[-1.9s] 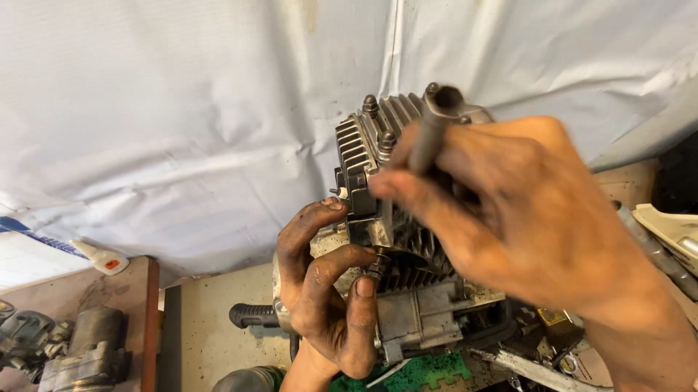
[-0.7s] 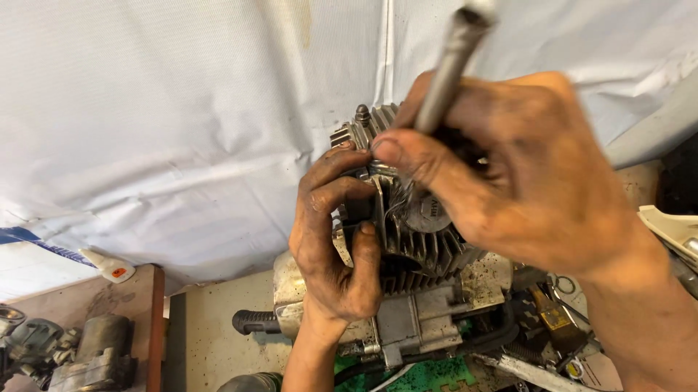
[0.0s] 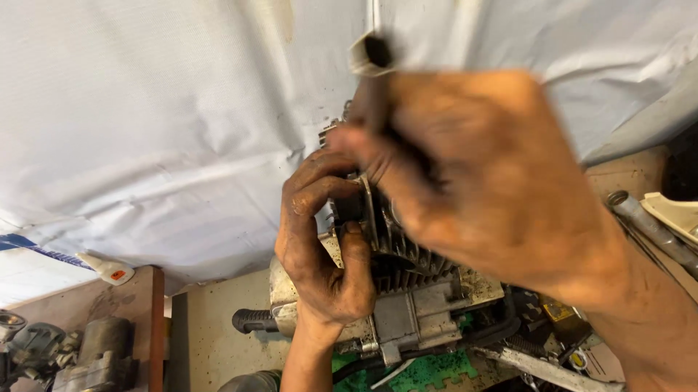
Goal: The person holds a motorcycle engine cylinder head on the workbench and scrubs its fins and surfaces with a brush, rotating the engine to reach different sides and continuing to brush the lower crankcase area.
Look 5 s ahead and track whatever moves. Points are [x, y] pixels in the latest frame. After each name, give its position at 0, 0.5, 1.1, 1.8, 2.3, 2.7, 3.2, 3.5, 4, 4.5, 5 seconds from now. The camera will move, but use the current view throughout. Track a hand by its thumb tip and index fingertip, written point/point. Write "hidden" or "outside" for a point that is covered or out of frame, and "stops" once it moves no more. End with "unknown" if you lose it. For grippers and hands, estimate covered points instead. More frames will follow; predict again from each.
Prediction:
metal-handled cleaning brush: [376, 120] [433, 298] [519, 252] [448, 194] [434, 253] [376, 174] [482, 292] [434, 333] [493, 302] [463, 321] [429, 220]
left hand: [349, 227]/[350, 190] [348, 226]/[345, 188] [345, 230]/[343, 185] [346, 227]/[340, 186] [344, 228]/[337, 184] [343, 225]/[332, 176] [343, 225]/[341, 186] [355, 241]/[362, 204] [352, 234]/[354, 208] [343, 242]/[349, 214] [339, 249]/[340, 218]
right hand: [338, 146]/[369, 144] [376, 290]/[386, 243] [462, 254]/[459, 250] [379, 233]/[392, 210] [379, 248]/[398, 227] [355, 203]/[367, 190] [414, 272]/[419, 267] [400, 324]/[415, 292] [447, 272]/[437, 275] [423, 300]/[428, 282] [391, 227]/[393, 217]

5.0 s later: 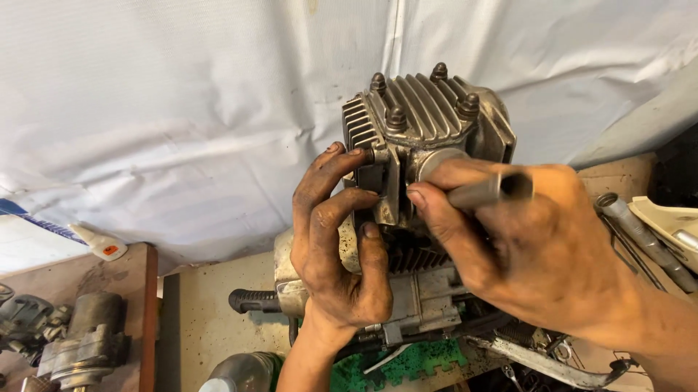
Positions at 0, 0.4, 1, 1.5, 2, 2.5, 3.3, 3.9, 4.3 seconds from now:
metal-handled cleaning brush: [464, 198] [451, 302] [499, 306] [510, 285] [478, 261] [521, 267] [493, 291] [437, 313] [498, 264]
left hand: [366, 226]/[370, 194] [366, 224]/[370, 198] [369, 221]/[375, 197] [371, 224]/[375, 197] [374, 228]/[380, 201] [362, 230]/[370, 205] [376, 233]/[383, 209] [369, 240]/[373, 214] [367, 239]/[369, 216]
right hand: [422, 205]/[426, 195] [421, 296]/[436, 264] [459, 292]/[456, 280] [469, 265]/[468, 257] [430, 227]/[440, 211] [494, 239]/[485, 242] [461, 274]/[456, 258] [407, 296]/[421, 277] [474, 245]/[466, 248]

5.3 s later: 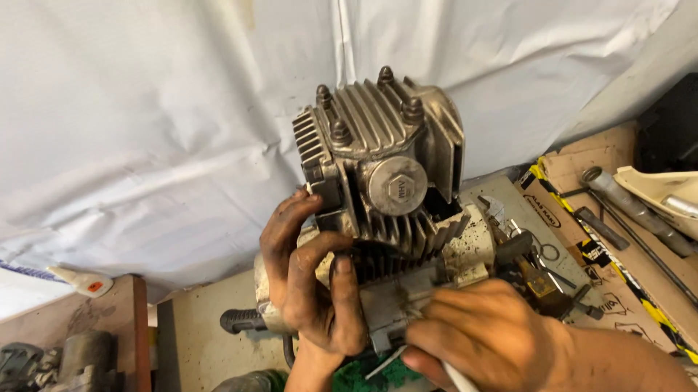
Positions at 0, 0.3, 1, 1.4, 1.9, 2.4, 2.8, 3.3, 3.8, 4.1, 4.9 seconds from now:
metal-handled cleaning brush: [442, 354] [451, 342] [429, 343] [429, 330] [420, 340] [426, 346] [448, 338] [546, 291] [596, 251] [504, 239] [538, 246]
left hand: [340, 257]/[344, 235] [353, 269]/[358, 252] [341, 287]/[341, 274] [352, 287]/[349, 271] [332, 315]/[335, 299] [353, 307]/[347, 270] [366, 301]/[369, 278] [425, 256]/[410, 229] [442, 242]/[425, 222] [445, 249]/[432, 226] [393, 247]/[377, 247]
right hand: [406, 346]/[422, 337] [427, 336]/[432, 323] [407, 356]/[409, 315] [416, 320]/[420, 297] [395, 324]/[403, 315] [400, 344]/[400, 332] [421, 320]/[429, 314] [537, 303]/[532, 280] [548, 244]/[587, 223] [478, 243]/[484, 210] [477, 229]/[501, 240]

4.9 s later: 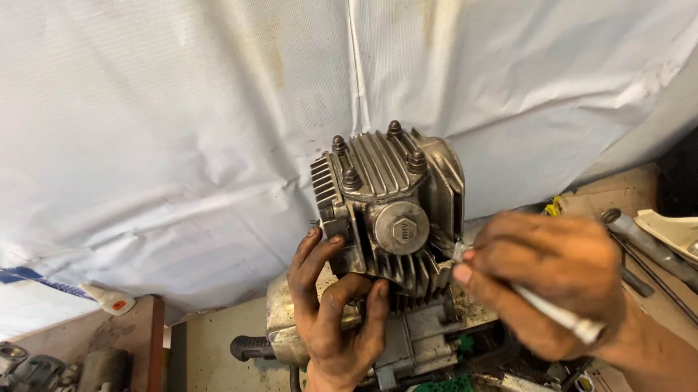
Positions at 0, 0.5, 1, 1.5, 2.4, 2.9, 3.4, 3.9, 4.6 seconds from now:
metal-handled cleaning brush: [510, 285] [485, 283] [514, 299] [495, 287] [477, 279] [523, 292] [443, 341] [407, 346] [444, 348]
left hand: [383, 281]/[367, 282] [364, 284]/[340, 281] [360, 289]/[344, 281] [352, 294]/[341, 295] [387, 319]/[368, 284] [370, 311]/[365, 303] [377, 303]/[347, 265] [345, 319]/[342, 305] [363, 302]/[352, 288]
right hand: [456, 267]/[477, 279] [452, 250]/[466, 254] [453, 273]/[473, 283] [451, 248]/[475, 263] [447, 253]/[443, 241] [471, 266]/[483, 277] [396, 331]/[402, 327] [384, 331]/[393, 321] [421, 339]/[432, 323]

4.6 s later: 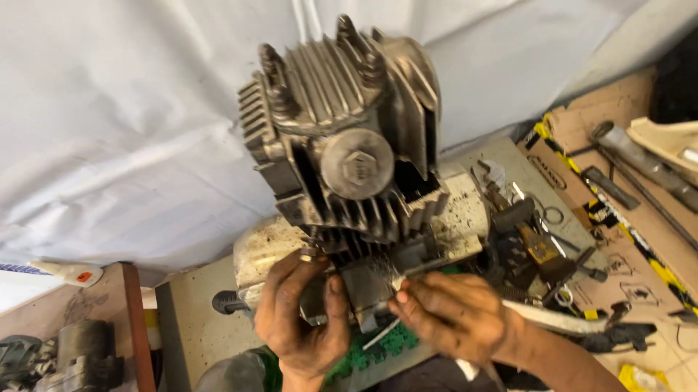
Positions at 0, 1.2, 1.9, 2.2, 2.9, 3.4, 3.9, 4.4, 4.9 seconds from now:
metal-handled cleaning brush: [425, 316] [456, 309] [526, 312] [504, 292] [543, 282] [525, 282] [497, 274] [521, 289] [512, 287]
left hand: [331, 273]/[316, 259] [381, 274]/[373, 251] [367, 279]/[364, 265] [399, 258]/[397, 254] [391, 248]/[388, 238] [394, 264]/[396, 250] [365, 270]/[365, 255] [348, 262]/[345, 249] [347, 267]/[341, 253]
right hand: [402, 305]/[411, 292] [425, 301]/[437, 302] [473, 295]/[496, 285] [481, 280]/[475, 270] [490, 266]/[528, 258] [494, 260]/[508, 262] [462, 256]/[476, 259] [485, 268]/[486, 264] [478, 267]/[491, 269]

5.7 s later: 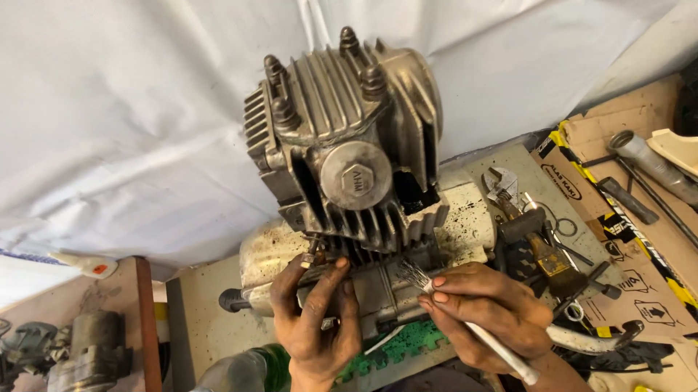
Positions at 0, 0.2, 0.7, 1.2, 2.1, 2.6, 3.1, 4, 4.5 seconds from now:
metal-handled cleaning brush: [467, 322] [485, 308] [483, 300] [515, 269] [478, 246] [491, 235] [459, 241] [498, 217] [516, 253]
left hand: [342, 288]/[338, 265] [306, 290]/[314, 266] [295, 280]/[301, 258] [332, 263]/[313, 242] [326, 264]/[299, 246] [321, 266]/[285, 254] [330, 262]/[304, 251] [355, 259]/[339, 250] [366, 265]/[347, 251]
right hand: [426, 299]/[436, 296] [449, 294]/[457, 294] [451, 271]/[455, 274] [486, 256]/[491, 249] [460, 235]/[459, 239] [471, 224]/[470, 229] [445, 224]/[447, 236] [483, 215]/[480, 203] [490, 250]/[503, 243]

